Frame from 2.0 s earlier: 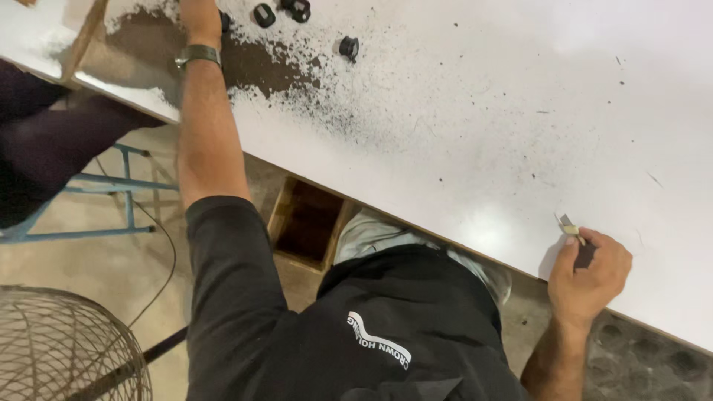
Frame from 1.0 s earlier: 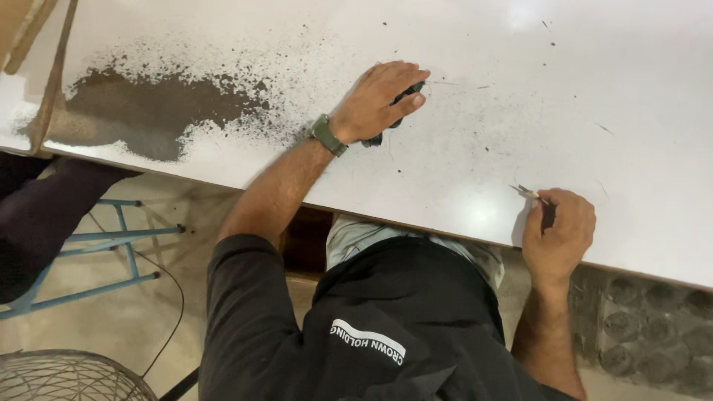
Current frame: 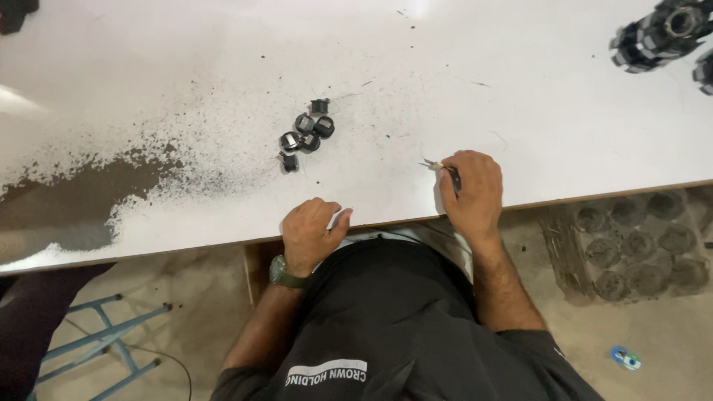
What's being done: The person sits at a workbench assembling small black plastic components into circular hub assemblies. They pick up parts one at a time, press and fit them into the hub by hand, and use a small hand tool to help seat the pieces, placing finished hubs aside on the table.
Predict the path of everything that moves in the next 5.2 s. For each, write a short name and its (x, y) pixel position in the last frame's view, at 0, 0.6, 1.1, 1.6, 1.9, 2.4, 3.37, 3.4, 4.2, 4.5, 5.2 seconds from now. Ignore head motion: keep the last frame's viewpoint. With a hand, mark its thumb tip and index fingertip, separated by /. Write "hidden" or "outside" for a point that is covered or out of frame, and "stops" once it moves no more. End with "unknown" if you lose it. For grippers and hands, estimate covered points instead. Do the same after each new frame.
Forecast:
small blade tool with taped handle: (441, 167) (441, 171) (419, 175) (429, 175) (433, 173) (436, 169) (433, 163) (433, 163) (438, 167) (438, 169) (400, 186)
left hand: (349, 211)/(337, 213) (356, 219)/(344, 220) (369, 242)/(372, 213) (379, 226)/(378, 200) (383, 220)/(381, 199) (379, 221)/(378, 203) (349, 256)/(359, 241) (346, 257)/(357, 243) (336, 259)/(346, 248) (320, 284)/(306, 285) (294, 189)/(277, 175)
right hand: (444, 172)/(448, 163) (445, 177)/(446, 170) (425, 179)/(427, 176) (434, 179)/(436, 173) (438, 179)/(439, 173) (441, 174)/(443, 168) (444, 174)/(444, 170) (444, 174)/(444, 170) (446, 178)/(449, 176) (446, 178)/(448, 175) (411, 189)/(407, 183)

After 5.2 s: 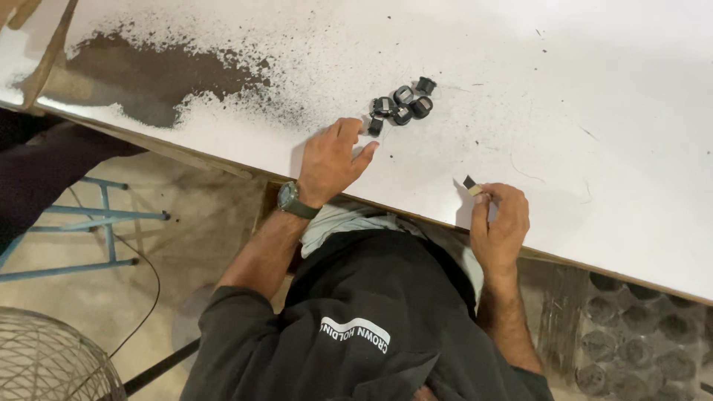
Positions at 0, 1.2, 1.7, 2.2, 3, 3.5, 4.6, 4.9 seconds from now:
small blade tool with taped handle: (476, 190) (446, 168) (452, 171) (453, 176) (464, 183) (472, 186) (435, 199) (436, 199)
small black coil bobbin: (375, 126) (429, 181) (432, 184) stops
left hand: (374, 148)/(367, 127) (413, 185)/(432, 162) (410, 181)/(427, 168) (414, 185)/(421, 178) (423, 191)/(422, 180) (420, 189)/(423, 182) (419, 188)/(422, 183) (422, 183)/(424, 178)
right hand: (485, 198)/(486, 190) (423, 189)/(439, 172) (424, 192)/(443, 176) (425, 190)/(447, 182) (451, 198)/(459, 184) (467, 192)/(476, 183) (432, 197)/(437, 190) (434, 197)/(438, 189)

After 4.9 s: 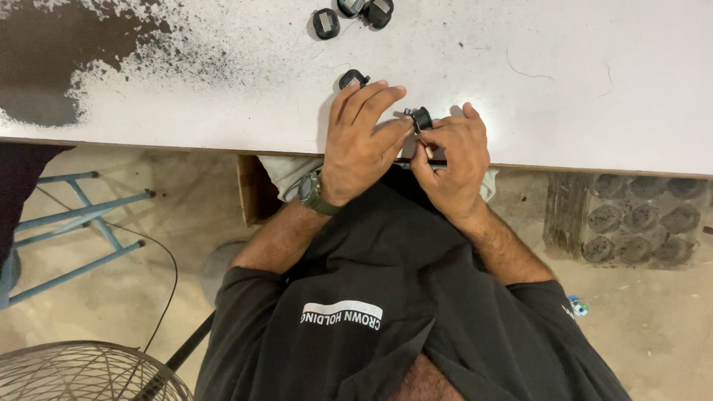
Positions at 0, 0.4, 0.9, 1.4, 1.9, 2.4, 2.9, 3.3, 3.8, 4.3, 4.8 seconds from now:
small blade tool with taped handle: (426, 147) (425, 155) (422, 153) (448, 101) (442, 114) (444, 114) (445, 115) (452, 131) (428, 162) (438, 156) (466, 141)
small black coil bobbin: (420, 118) (417, 117) (415, 117) (418, 118) (419, 130) (420, 129) (422, 130) (423, 128) (422, 130) (432, 124) (532, 94)
small black coil bobbin: (353, 81) (353, 81) (353, 81) (353, 81) (353, 81) (353, 81) (353, 81) (353, 81) (353, 81) (353, 81) (385, 103)
left hand: (404, 131)/(406, 124) (402, 129)/(400, 126) (399, 129)/(400, 124) (401, 126)/(407, 99) (400, 129)/(403, 124) (405, 146)/(407, 137) (403, 134)/(402, 126) (400, 134)/(395, 130) (403, 139)/(395, 132) (397, 139)/(399, 126) (381, 122)/(391, 92)
right hand: (422, 143)/(426, 136) (420, 148)/(424, 147) (417, 143)/(418, 142) (428, 135)/(438, 114) (423, 146)/(433, 126) (422, 144)/(436, 128) (423, 148)/(436, 130) (432, 143)/(439, 136) (420, 153)/(426, 149) (436, 142)/(438, 136) (462, 154)/(451, 142)

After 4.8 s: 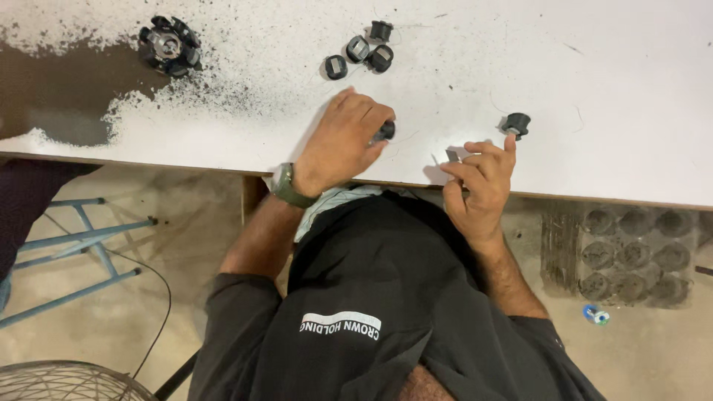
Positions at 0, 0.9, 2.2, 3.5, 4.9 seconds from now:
small blade tool with taped handle: (457, 163) (433, 145) (415, 181) (425, 137) (414, 187)
small black coil bobbin: (384, 130) (403, 152) (403, 152) (404, 148) (406, 156)
left hand: (381, 145)/(390, 119) (389, 161)/(390, 154) (389, 160)/(388, 158) (385, 153)/(385, 145) (389, 167)/(383, 161)
right hand: (453, 175)/(443, 163) (415, 166)/(422, 153) (407, 175)/(410, 172) (402, 163)/(416, 145) (407, 180)/(410, 176)

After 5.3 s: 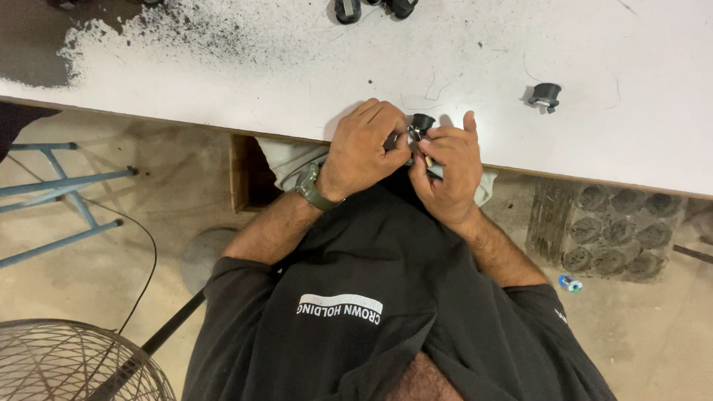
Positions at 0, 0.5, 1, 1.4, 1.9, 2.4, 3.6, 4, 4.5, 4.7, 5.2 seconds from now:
small blade tool with taped handle: (427, 159) (501, 121) (497, 129) (461, 126) (446, 119) (447, 117) (429, 161) (429, 160) (425, 168) (425, 167) (452, 115)
small black coil bobbin: (421, 125) (487, 83) (530, 79) stops
small black coil bobbin: (348, 10) (348, 10) (315, 22) (407, 130) (422, 129) stops
left hand: (402, 136)/(397, 131) (371, 71)/(354, 56) (327, 37)/(313, 4) (418, 140)/(411, 108) (416, 144)/(419, 120) (399, 159)/(396, 139) (406, 148)/(409, 141) (404, 140)/(403, 132) (401, 139)/(401, 134) (400, 141)/(400, 135) (395, 136)/(398, 107)
right hand: (419, 149)/(424, 147) (490, 128)/(505, 117) (495, 135)/(501, 128) (449, 150)/(451, 132) (418, 147)/(432, 126) (421, 147)/(435, 127) (421, 151)/(428, 149) (421, 151)/(428, 149) (420, 154)/(422, 154) (419, 152)/(418, 152) (433, 145)/(439, 125)

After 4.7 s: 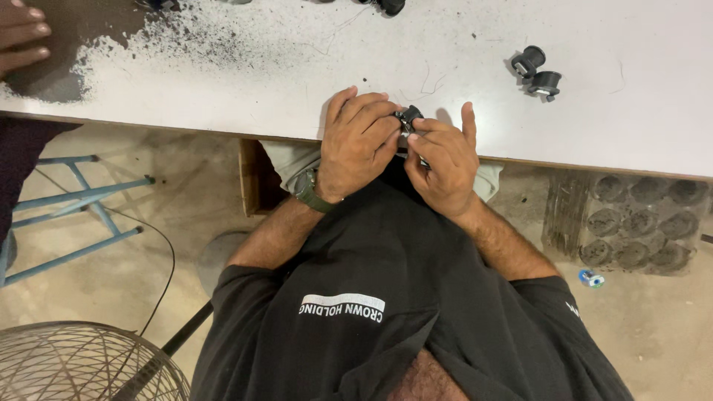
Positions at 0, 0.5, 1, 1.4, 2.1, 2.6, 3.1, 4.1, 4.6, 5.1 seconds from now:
small blade tool with taped handle: (421, 158) (445, 103) (429, 108) (430, 108) (426, 113) (426, 113) (432, 106) (422, 162) (485, 121) (473, 111)
small black coil bobbin: (410, 118) (411, 117) (410, 124) (409, 124) (407, 131) (407, 132) (409, 126) (409, 127) (509, 80) (509, 80)
small black coil bobbin: (391, 6) (391, 6) (391, 6) (391, 6) (391, 6) (391, 6) (391, 6) (391, 6) (391, 6) (391, 53)
left hand: (394, 133)/(394, 126) (389, 128)/(389, 98) (391, 131)/(393, 119) (387, 133)/(391, 126) (386, 134)/(389, 128) (396, 139)/(398, 130) (389, 134)/(383, 130) (392, 137)/(388, 134) (388, 45)/(375, 5) (411, 96)/(404, 69)
right hand: (416, 143)/(413, 143) (429, 135)/(432, 114) (408, 137)/(420, 115) (407, 138)/(421, 118) (404, 144)/(419, 123) (404, 147)/(416, 124) (413, 138)/(422, 119) (414, 145)/(414, 144) (483, 126)/(493, 117) (470, 126)/(465, 116)

